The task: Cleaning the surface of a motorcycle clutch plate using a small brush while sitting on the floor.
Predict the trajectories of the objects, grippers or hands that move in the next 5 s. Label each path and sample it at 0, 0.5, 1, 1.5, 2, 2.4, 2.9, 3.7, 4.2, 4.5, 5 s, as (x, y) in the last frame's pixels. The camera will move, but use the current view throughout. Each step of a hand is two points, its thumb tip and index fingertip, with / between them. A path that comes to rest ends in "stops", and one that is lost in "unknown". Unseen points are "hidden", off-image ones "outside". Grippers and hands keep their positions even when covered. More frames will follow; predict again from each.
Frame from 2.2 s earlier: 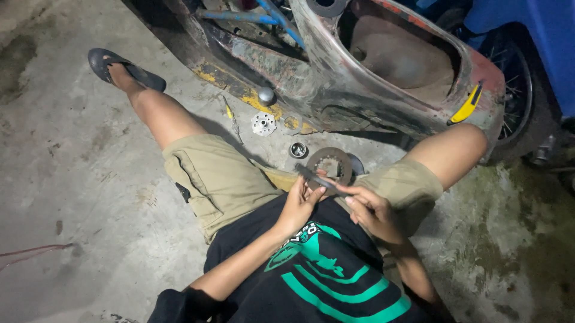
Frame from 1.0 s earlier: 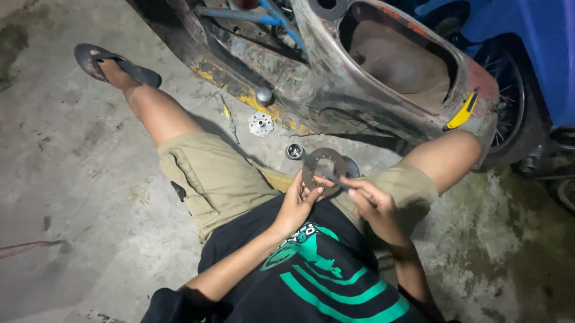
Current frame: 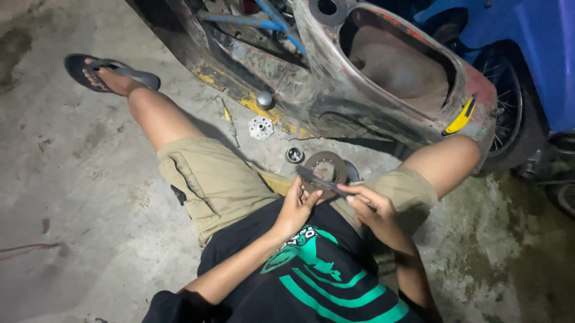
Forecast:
right hand: (354, 198)/(347, 186) (354, 194)/(345, 183) (351, 194)/(341, 183) (350, 194)/(341, 182) (352, 194)/(344, 184) (353, 194)/(346, 182) (357, 193)/(349, 182) (348, 191)/(338, 179) stops

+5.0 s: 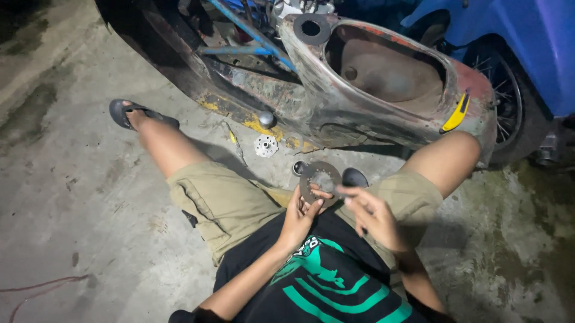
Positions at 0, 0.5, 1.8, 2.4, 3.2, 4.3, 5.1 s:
small dark brush: (328, 187) (326, 187) (323, 189) (332, 185) (317, 191) (328, 176) (313, 194)

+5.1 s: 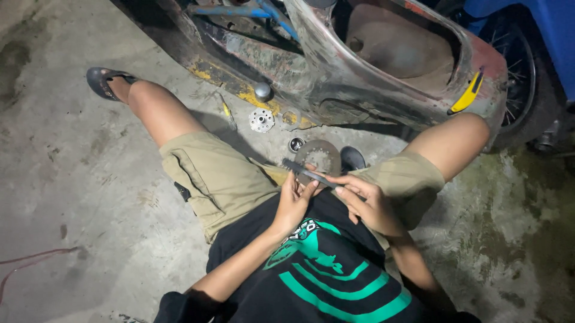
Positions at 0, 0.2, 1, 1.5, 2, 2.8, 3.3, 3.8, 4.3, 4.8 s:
small dark brush: (313, 175) (325, 168) (319, 171) (323, 167) (321, 165) (318, 170) (318, 171) (324, 169) (329, 163) (326, 161)

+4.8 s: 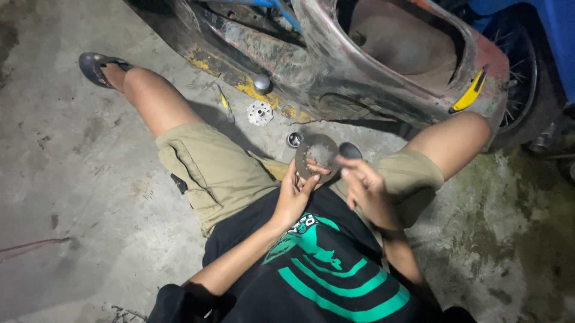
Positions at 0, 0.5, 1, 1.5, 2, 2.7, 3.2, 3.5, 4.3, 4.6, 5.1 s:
small dark brush: (327, 155) (326, 159) (320, 160) (316, 159) (318, 157) (324, 160) (332, 155) (332, 157) (320, 163) (329, 157) (326, 157)

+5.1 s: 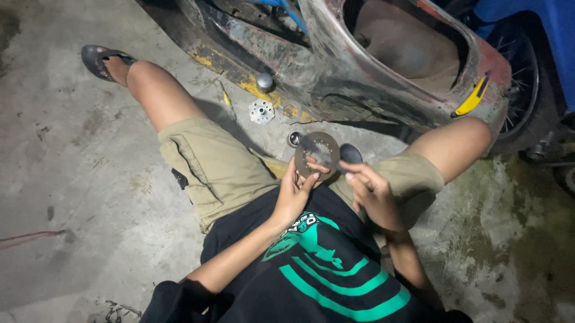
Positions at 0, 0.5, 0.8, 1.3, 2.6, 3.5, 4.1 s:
small dark brush: (327, 159) (331, 155) (335, 147) (335, 147) (337, 150) (332, 165) (317, 171)

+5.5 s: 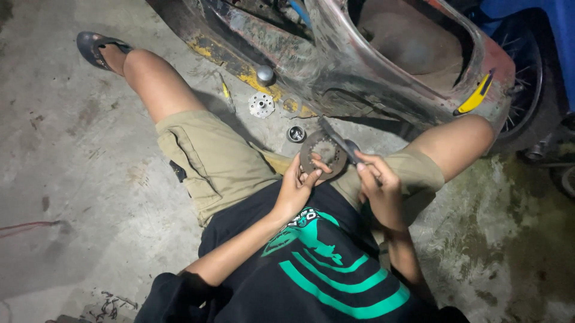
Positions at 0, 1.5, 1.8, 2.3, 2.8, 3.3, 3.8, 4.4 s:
small dark brush: (340, 142) (331, 158) (334, 153) (331, 155) (330, 157) (324, 159) (329, 157) (335, 144)
right hand: (359, 172)/(354, 168) (351, 176)/(344, 165) (353, 174)/(345, 165) (352, 176)/(344, 163) (351, 174)/(343, 164) (347, 176)/(339, 165) (352, 174)/(344, 164) (353, 169)/(345, 158)

